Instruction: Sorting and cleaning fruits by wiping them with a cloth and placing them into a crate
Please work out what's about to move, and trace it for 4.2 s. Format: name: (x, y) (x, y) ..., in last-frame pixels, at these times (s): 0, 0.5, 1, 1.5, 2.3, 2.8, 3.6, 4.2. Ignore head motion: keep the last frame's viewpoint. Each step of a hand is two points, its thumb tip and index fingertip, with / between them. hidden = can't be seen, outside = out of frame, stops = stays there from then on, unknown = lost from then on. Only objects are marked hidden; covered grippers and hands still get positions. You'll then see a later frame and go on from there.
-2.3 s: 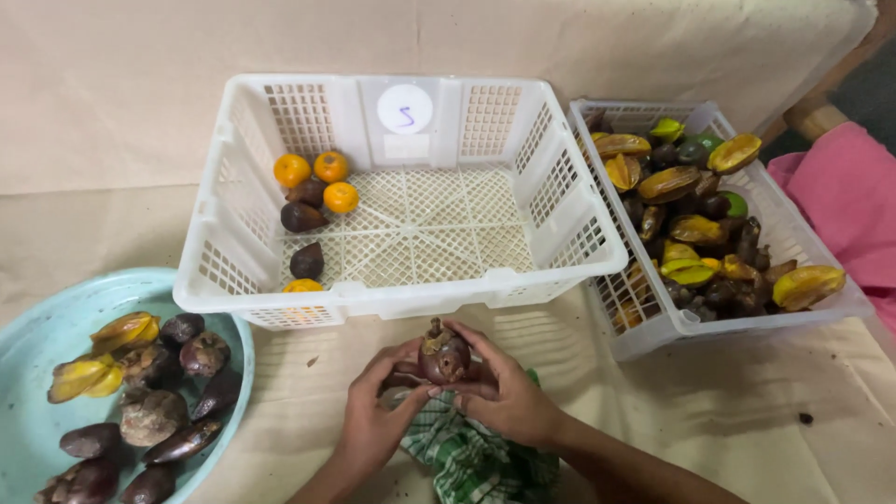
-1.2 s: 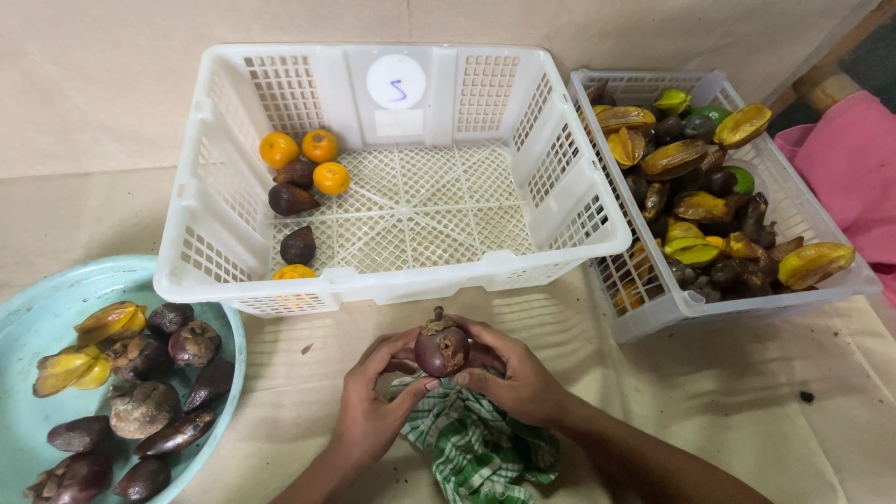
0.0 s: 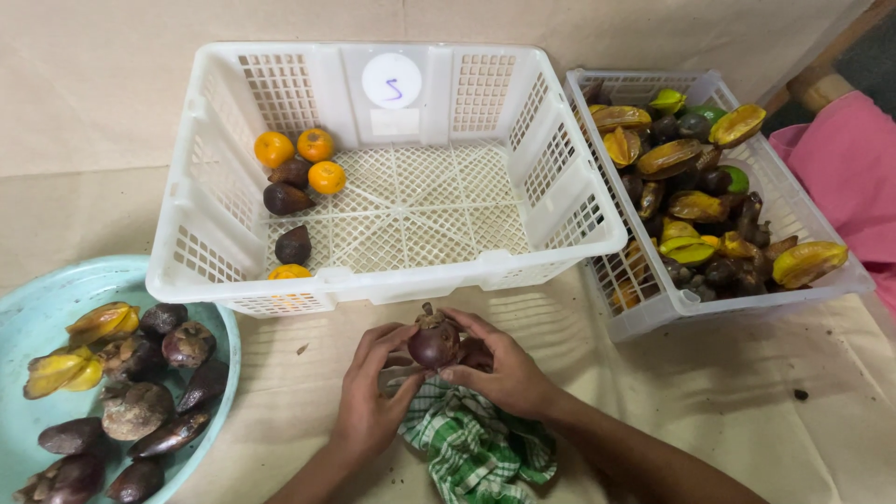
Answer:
dark purple mangosteen: (434, 343) (443, 350) (438, 359) (440, 365) (372, 354) (26, 449) outside outside
left hand: (421, 374)/(416, 330) (429, 380)/(419, 333) (432, 382)/(424, 344) (433, 396)/(423, 361) (402, 372)/(362, 315) (445, 366)/(428, 318) (426, 377)/(430, 346) (451, 408)/(453, 367)
right hand: (439, 374)/(438, 308) (443, 387)/(439, 319) (438, 393)/(434, 320) (435, 398)/(430, 302) (368, 344)/(370, 328) outside/(15, 420) outside (464, 396)/(462, 384)

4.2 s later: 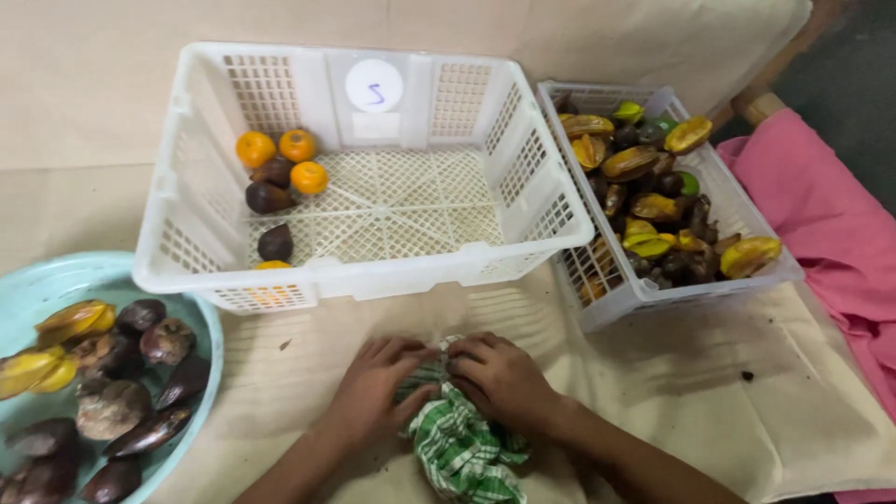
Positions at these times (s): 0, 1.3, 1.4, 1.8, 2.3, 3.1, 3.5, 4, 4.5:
browned orange starfruit: (655, 209) (670, 189) (661, 207) (433, 357) (421, 340) (415, 346) (414, 344) (354, 359) (106, 355)
left hand: (437, 390)/(437, 352) (446, 392)/(441, 367) (441, 387)/(436, 358) (433, 390)/(413, 325) (410, 362)/(398, 329) (405, 363)/(392, 335) (414, 372)/(386, 343) (413, 378)/(420, 357) (402, 399)/(405, 377)
right hand: (449, 377)/(447, 367) (679, 206)/(686, 180) (677, 224)/(673, 191) (445, 352)/(426, 338) (441, 359)/(430, 313) (444, 360)/(446, 310) (441, 354)/(436, 317) (389, 381)/(392, 338) (132, 382)/(137, 352)

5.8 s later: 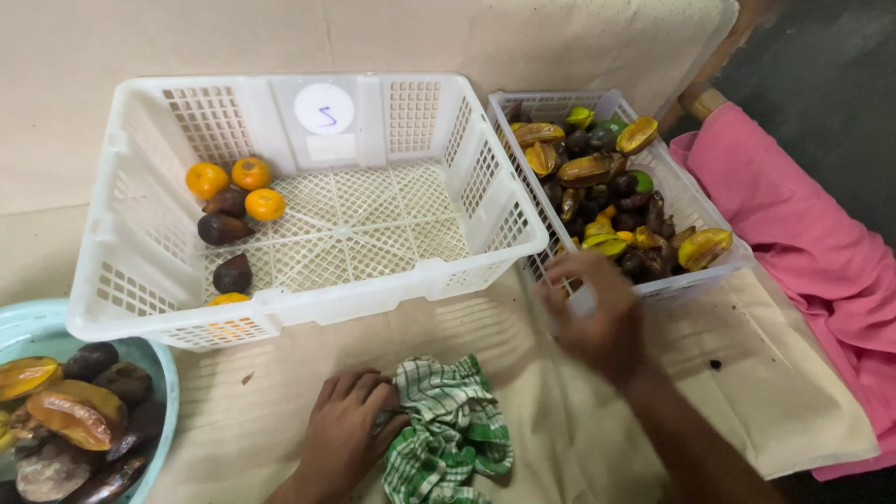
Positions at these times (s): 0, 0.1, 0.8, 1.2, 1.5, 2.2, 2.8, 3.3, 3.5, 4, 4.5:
long browned starfruit: (587, 169) (587, 169) (594, 158) (447, 349) (403, 374) (397, 369) (396, 374) (398, 381) (400, 386) (391, 365) (47, 460)
left hand: (409, 418)/(392, 399) (409, 418)/(396, 393) (398, 400)/(387, 377) (403, 425)/(373, 355) (389, 401)/(377, 374) (383, 397)/(368, 375) (389, 407)/(366, 389) (369, 397)/(362, 373) (371, 398)/(364, 379) (317, 429)/(336, 351) (337, 367)/(347, 338)
right hand: (545, 285)/(551, 283) (570, 231)/(574, 220) (610, 178)/(602, 141) (463, 372)/(439, 320) (416, 390)/(396, 351) (419, 390)/(407, 350) (419, 386)/(404, 350) (422, 388)/(415, 347) (423, 391)/(415, 360) (410, 380)/(399, 337) (79, 471)/(55, 417)

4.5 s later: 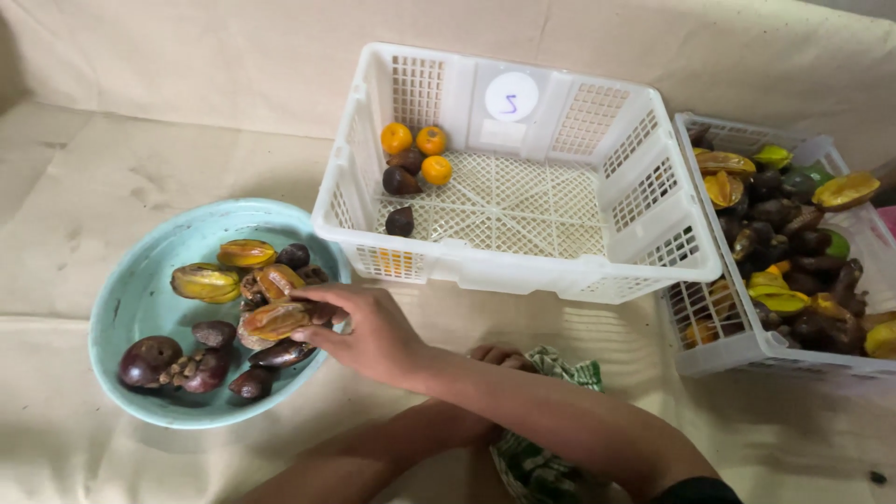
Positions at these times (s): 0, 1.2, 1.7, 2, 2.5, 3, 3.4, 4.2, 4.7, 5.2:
long browned starfruit: (276, 322) (273, 356) stops
small yellow-green starfruit: (780, 298) (780, 298) (780, 298) (780, 298) (812, 263) (533, 359) (525, 348) (511, 343) (505, 346) (523, 373)
green and white checked cloth: (543, 437) (534, 439) (542, 428) (542, 428) (542, 428) (542, 428) (542, 428) (529, 426) stops
left hand: (476, 333)/(488, 311) (518, 415)/(514, 397) (513, 413)/(517, 395) (517, 409)/(516, 396) (534, 411)/(527, 391) (525, 390)/(512, 330) (505, 360)/(508, 333) (509, 365)/(496, 322) (504, 354)/(500, 321) (522, 380)/(524, 352)
right hand: (297, 338)/(292, 292) (574, 420)/(597, 421) (791, 273)/(795, 263) (809, 288)/(789, 271) (813, 286)/(806, 245) (544, 371)/(528, 338) (534, 374)/(536, 331) (552, 364)/(561, 329) (592, 376)/(603, 375) (563, 385)/(574, 357)

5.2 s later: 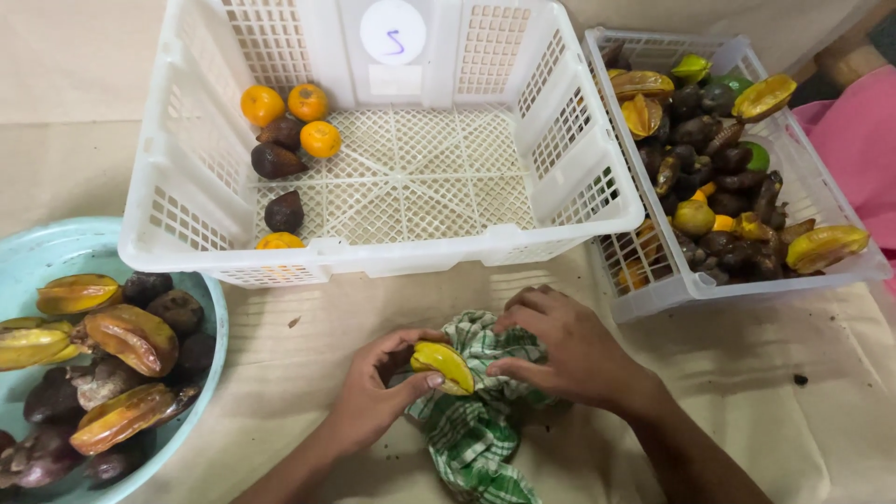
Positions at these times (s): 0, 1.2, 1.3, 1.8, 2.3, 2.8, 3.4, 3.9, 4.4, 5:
small yellow-green starfruit: (442, 365) (439, 357) (441, 359) (439, 364) (432, 352) (435, 354) (430, 352) (424, 343) (414, 335) (435, 360)
green and white checked cloth: (476, 400) (481, 405) (482, 407) (474, 421) (468, 419) (467, 425) (464, 421) (460, 419) (462, 406) (466, 413)
left hand: (441, 375)/(443, 340) (441, 375)/(438, 326) (445, 381)/(444, 330) (450, 379)/(453, 335) (436, 363)/(425, 320) (445, 376)/(434, 324) (438, 374)/(426, 325) (432, 365)/(416, 314) (410, 351)/(398, 304) (435, 369)/(435, 313)
right hand: (486, 372)/(497, 335) (508, 341)/(500, 346) (499, 346)/(494, 346) (462, 369)/(451, 352) (470, 369)/(448, 358) (472, 365)/(448, 343) (467, 374)/(449, 348) (464, 362)/(447, 341) (492, 344)/(480, 328) (463, 353)/(449, 318)

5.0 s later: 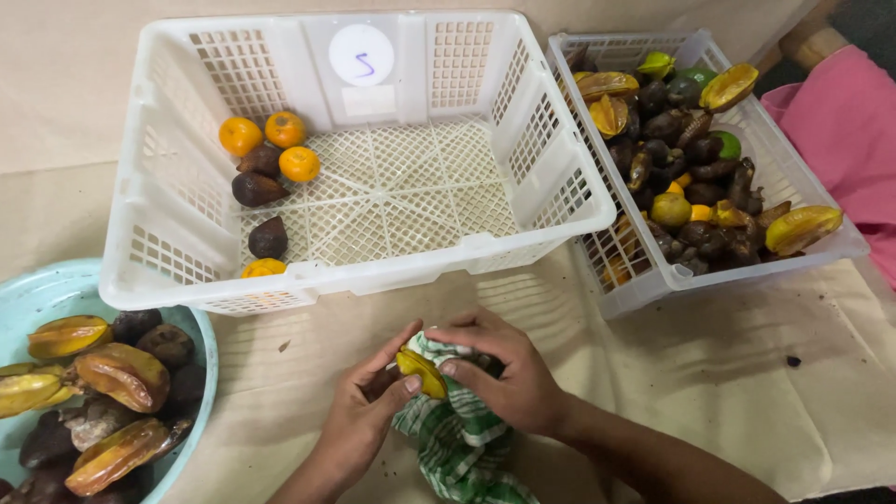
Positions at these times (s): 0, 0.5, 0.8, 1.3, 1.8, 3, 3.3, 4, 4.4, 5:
small yellow-green starfruit: (421, 372) (417, 368) (393, 351) (415, 365) (415, 362) (425, 375) (428, 375) (397, 351) (417, 369) (391, 351)
left hand: (420, 381)/(418, 326) (414, 374)/(414, 336) (379, 356)/(385, 315) (406, 371)/(411, 330) (403, 365)/(407, 324) (418, 371)/(426, 334) (427, 380)/(431, 338) (386, 355)/(397, 311) (409, 375)/(424, 331) (369, 354)/(396, 312)
right hand: (444, 364)/(428, 330) (441, 390)/(424, 364) (450, 394)/(431, 385) (440, 388)/(421, 371) (464, 364)/(444, 343) (447, 351)/(441, 337) (443, 350)/(434, 331) (430, 420)/(410, 407) (455, 353)/(445, 333) (454, 370)/(443, 355)

